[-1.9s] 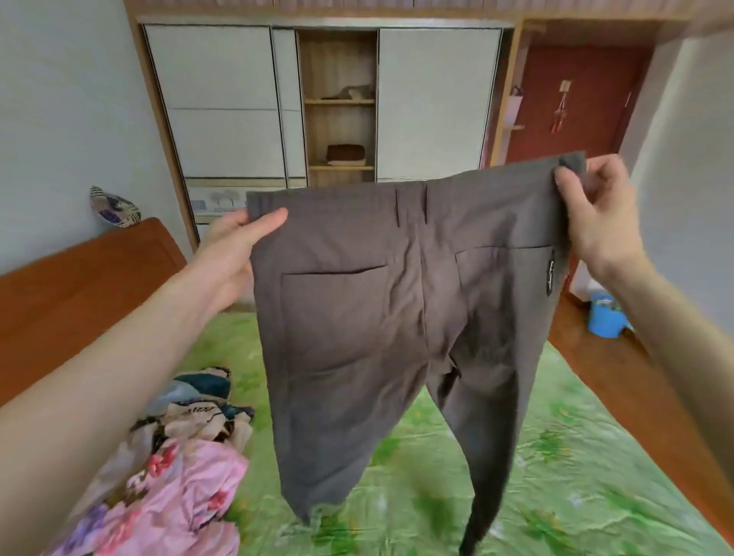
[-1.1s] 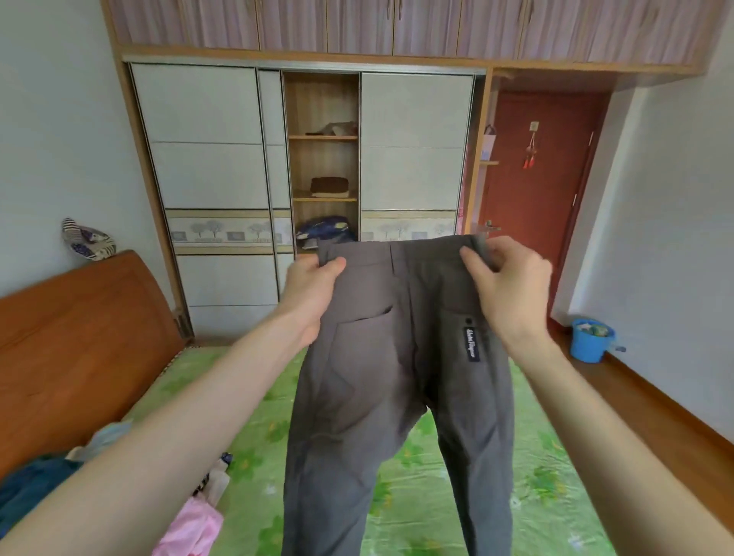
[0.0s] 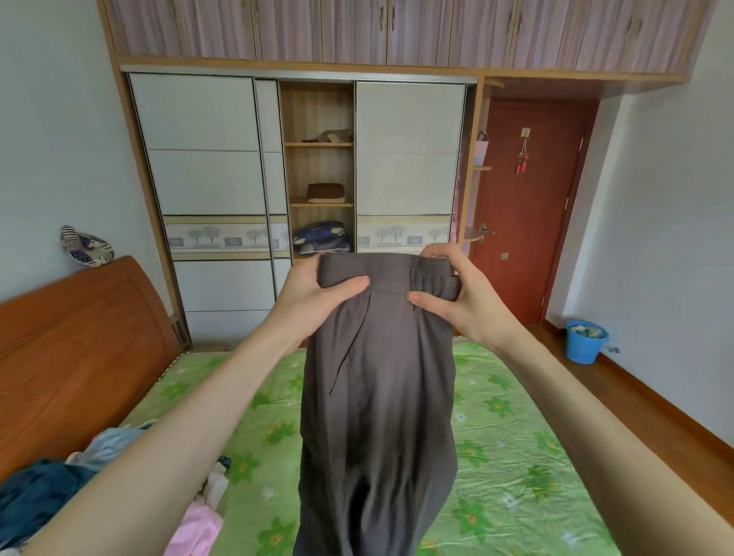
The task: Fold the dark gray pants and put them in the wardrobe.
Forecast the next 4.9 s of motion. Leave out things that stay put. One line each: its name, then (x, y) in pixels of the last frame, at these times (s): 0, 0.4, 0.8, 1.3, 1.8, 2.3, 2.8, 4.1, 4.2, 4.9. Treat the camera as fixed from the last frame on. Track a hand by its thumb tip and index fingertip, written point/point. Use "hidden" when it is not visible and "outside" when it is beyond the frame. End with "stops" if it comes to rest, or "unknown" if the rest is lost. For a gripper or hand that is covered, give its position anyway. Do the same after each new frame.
dark gray pants: (378, 401) (367, 407) (392, 375) (408, 347) (402, 382) (377, 278) (373, 302) outside outside outside
left hand: (363, 282)/(357, 265) (342, 277)/(340, 262) (335, 215)/(343, 201) (354, 192)/(358, 181) (340, 304)/(348, 307) (348, 140)/(347, 139) (342, 264)/(338, 260) outside outside outside
right hand: (411, 299)/(421, 263) (428, 307)/(455, 324) (447, 212)/(489, 231) (446, 212)/(446, 195) (428, 297)/(421, 302) (405, 132)/(414, 130) (404, 263)/(418, 265) outside outside outside

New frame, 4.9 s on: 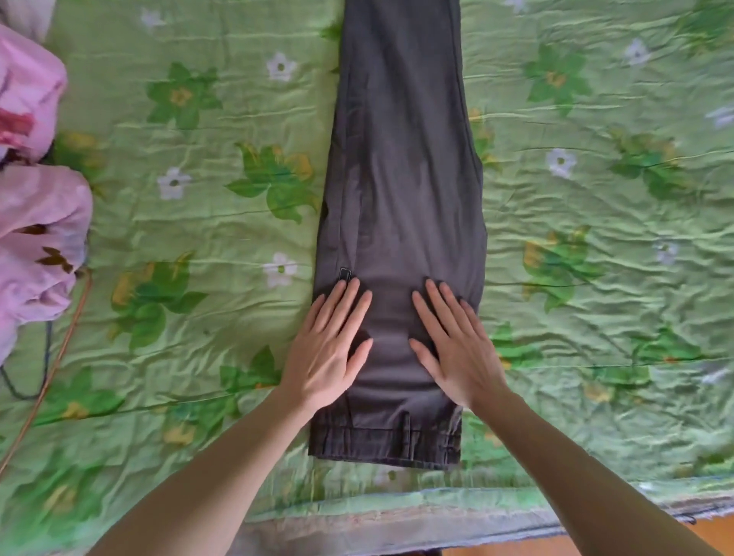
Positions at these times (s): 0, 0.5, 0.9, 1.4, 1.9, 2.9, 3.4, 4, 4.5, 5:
dark gray pants: (401, 229) (401, 231) (402, 241) (405, 267) (405, 232) (405, 219) (406, 222) (406, 260) (401, 252) (402, 242)
left hand: (367, 337)/(362, 293) (307, 362)/(359, 344) (304, 384)/(366, 339) (337, 440)/(371, 390) (339, 338)/(327, 354) (389, 370)/(384, 293) (357, 364)/(376, 301) (363, 402)/(379, 401) (333, 300)/(332, 315) (341, 304)/(331, 316)
right hand: (415, 337)/(421, 294) (477, 394)/(434, 348) (456, 407)/(413, 348) (471, 457)/(423, 395) (472, 340)/(468, 358) (407, 325)/(421, 280) (433, 374)/(434, 311) (475, 425)/(473, 399) (464, 322)/(467, 314) (478, 291)/(480, 310)

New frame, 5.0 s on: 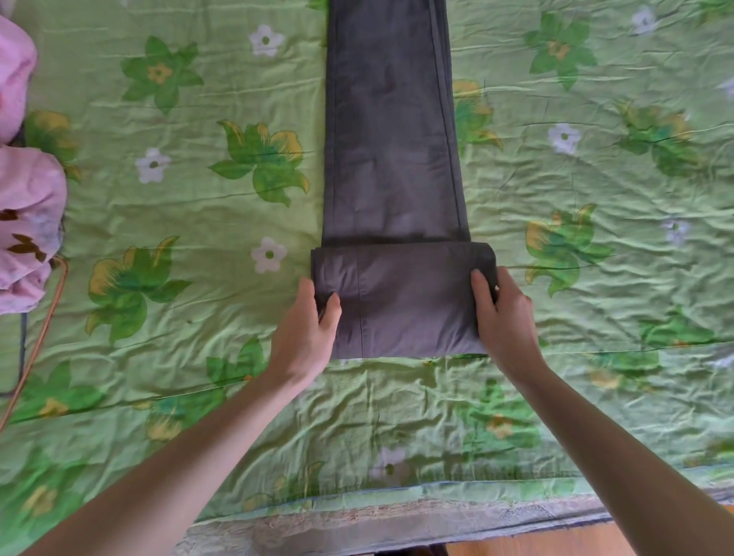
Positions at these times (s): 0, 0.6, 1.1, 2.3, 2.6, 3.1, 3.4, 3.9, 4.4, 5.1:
dark gray pants: (397, 224) (395, 216) (396, 208) (386, 253) (388, 240) (385, 229) (386, 231) (385, 229) (385, 270) (381, 259)
left hand: (333, 291)/(322, 304) (379, 307)/(370, 259) (352, 359)/(363, 282) (311, 295)/(315, 315) (316, 275)/(320, 279) (380, 321)/(373, 269) (380, 363)/(374, 275) (357, 334)/(362, 305) (327, 262)/(318, 266) (377, 320)/(359, 257)
right hand: (478, 274)/(480, 295) (433, 300)/(442, 255) (433, 312)/(437, 263) (504, 301)/(494, 292) (482, 242)/(476, 260) (419, 328)/(434, 271) (421, 357)/(434, 271) (456, 338)/(446, 300) (448, 259)/(467, 224) (405, 314)/(419, 259)

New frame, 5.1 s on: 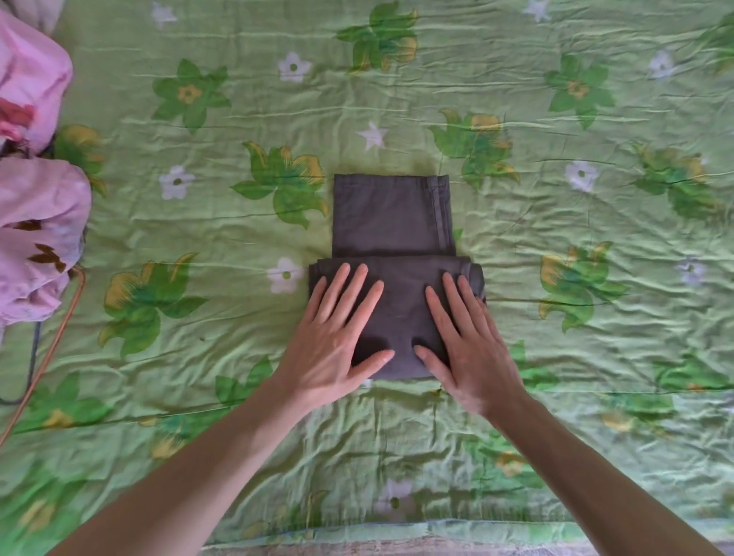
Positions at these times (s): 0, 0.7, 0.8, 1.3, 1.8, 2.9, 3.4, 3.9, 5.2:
dark gray pants: (396, 287) (400, 300) (411, 309) (386, 252) (381, 251) hidden hidden hidden hidden
left hand: (390, 348)/(374, 283) (372, 347)/(382, 310) (366, 336)/(378, 284) (331, 237)/(310, 225) (358, 237)/(325, 248) unknown
right hand: (417, 344)/(434, 288) (461, 372)/(458, 300) (467, 363)/(460, 293) (442, 230)/(474, 192) (423, 223)/(452, 189) unknown

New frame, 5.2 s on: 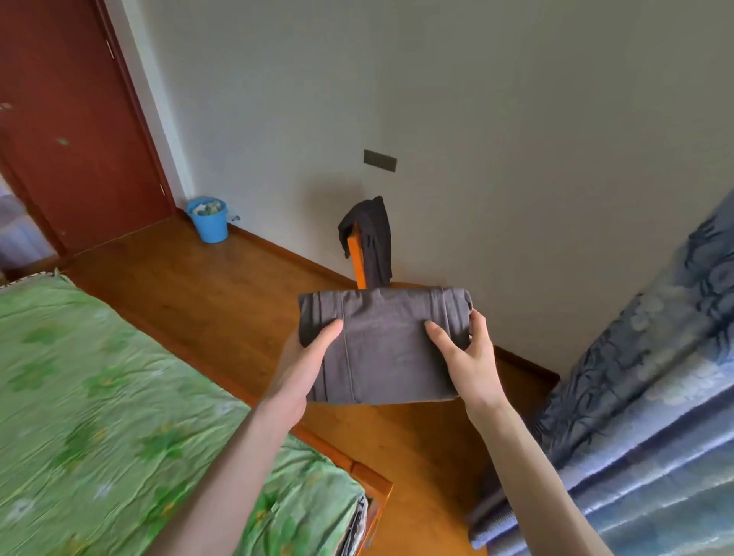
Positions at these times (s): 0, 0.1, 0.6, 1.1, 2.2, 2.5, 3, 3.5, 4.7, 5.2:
dark gray pants: (385, 346) (389, 324) (396, 245) (349, 206) (169, 149) (120, 126) (44, 119) outside outside outside
left hand: (338, 314)/(328, 314) (344, 293)/(327, 291) (363, 229)/(348, 231) (321, 195)/(304, 203) (135, 138)/(121, 146) (85, 114)/(73, 120) (5, 110)/outside outside outside outside
right hand: (431, 321)/(464, 298) (432, 298)/(462, 279) (420, 221)/(430, 214) (368, 176)/(367, 173) (183, 126)/(188, 124) (135, 106)/(139, 106) (56, 98)/(60, 97) outside outside outside

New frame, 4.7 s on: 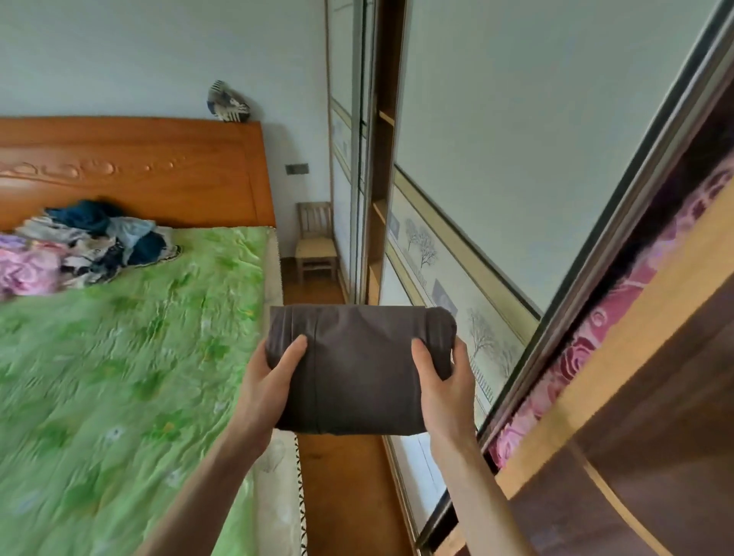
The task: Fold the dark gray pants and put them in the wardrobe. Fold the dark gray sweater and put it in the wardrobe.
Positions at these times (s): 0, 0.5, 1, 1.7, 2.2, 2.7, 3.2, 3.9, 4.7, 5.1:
dark gray pants: (360, 369) (326, 277) (303, 213) (318, 168) (336, 145) (351, 117) (370, 81) (423, 77) (419, 81) (405, 71)
left hand: (304, 336)/(295, 332) (279, 255)/(274, 256) (265, 193)/(259, 195) (292, 151)/(288, 148) (312, 127)/(309, 129) (334, 102)/(337, 106) (356, 71)/(362, 72) (416, 58)/(421, 68) (415, 73)/(432, 73) (396, 76)/(413, 71)
right hand: (417, 340)/(436, 322) (365, 243)/(385, 233) (334, 184)/(343, 178) (341, 149)/(348, 146) (356, 127)/(361, 125) (366, 101)/(375, 97) (381, 64)/(391, 57) (434, 62)/(458, 63) (417, 74)/(444, 75) (400, 71)/(418, 57)

